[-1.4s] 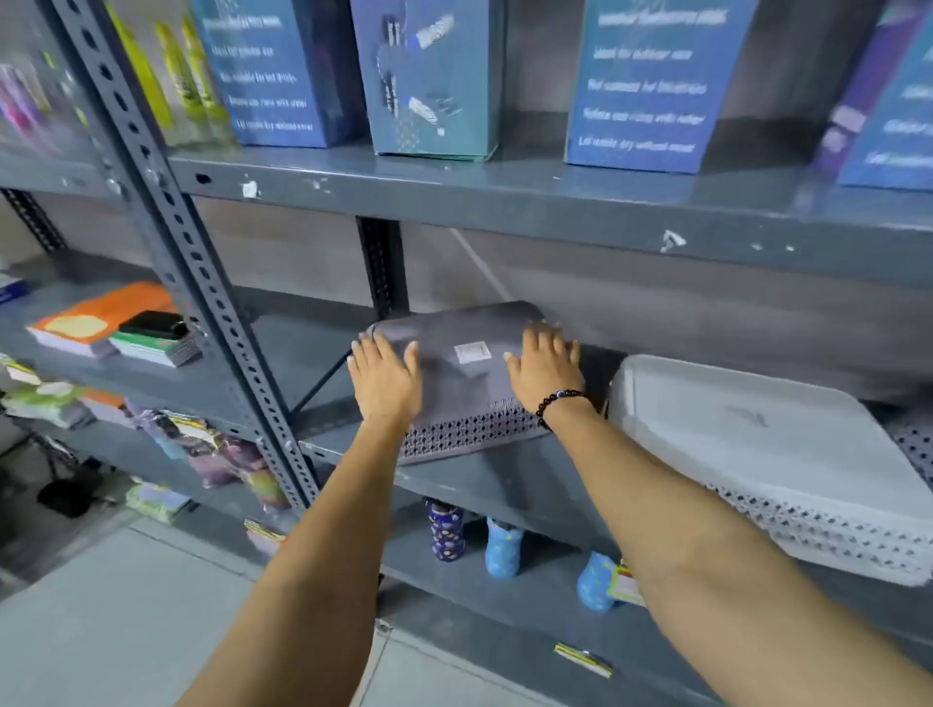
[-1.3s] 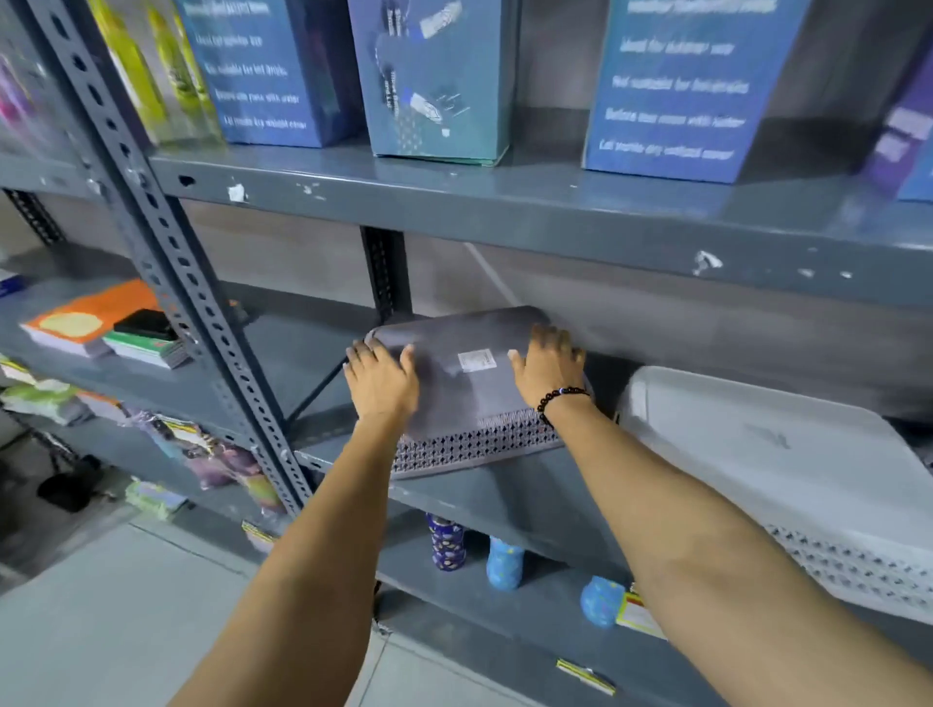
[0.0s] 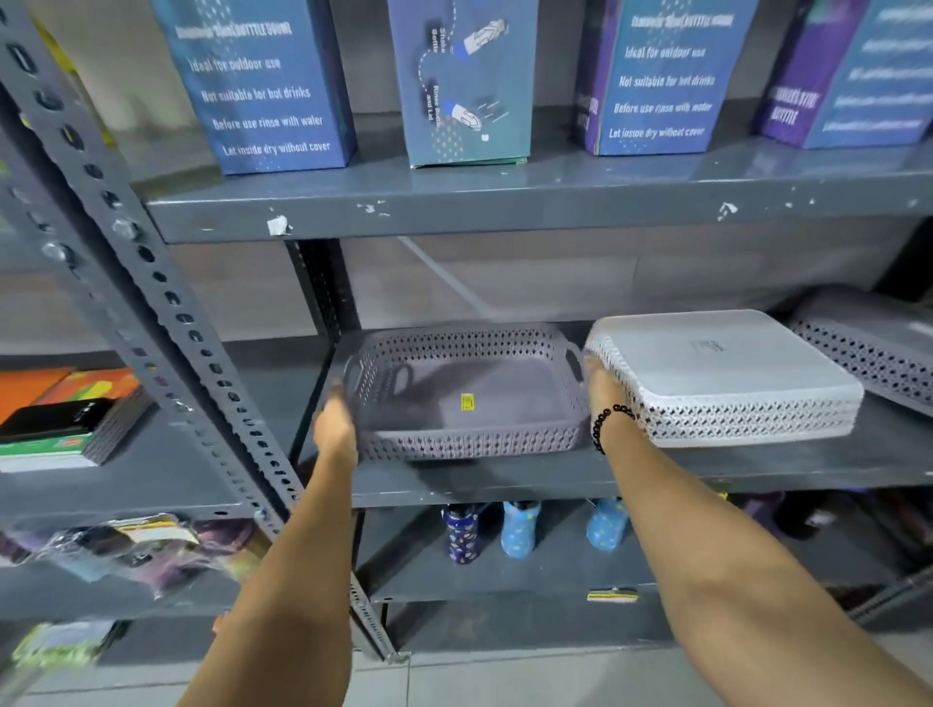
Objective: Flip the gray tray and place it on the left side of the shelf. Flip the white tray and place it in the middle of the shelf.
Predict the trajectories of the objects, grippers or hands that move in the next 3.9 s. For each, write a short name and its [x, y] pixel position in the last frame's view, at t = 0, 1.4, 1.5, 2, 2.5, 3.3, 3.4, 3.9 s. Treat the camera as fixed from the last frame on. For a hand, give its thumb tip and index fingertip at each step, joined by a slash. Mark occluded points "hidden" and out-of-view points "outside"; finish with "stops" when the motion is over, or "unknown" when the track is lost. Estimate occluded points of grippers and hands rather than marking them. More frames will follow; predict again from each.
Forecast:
gray perforated plastic tray: [464, 394] [418, 401] stops
white perforated plastic tray: [722, 375] [720, 380] [718, 380] [692, 387] [702, 323] [705, 393] stops
left hand: [336, 375]/[346, 404] [589, 330]/[577, 326] [627, 321]/[609, 323] [627, 321]/[602, 344] [602, 316]/[588, 325] [619, 383]/[597, 381] [614, 380]/[586, 368] [590, 385]/[593, 382]
right hand: [581, 353]/[579, 370] [711, 346]/[715, 333] [748, 339]/[753, 328] [789, 323]/[796, 341] [866, 294]/[826, 316] [836, 377]/[816, 372] [838, 382]/[814, 373] [826, 376]/[802, 376]

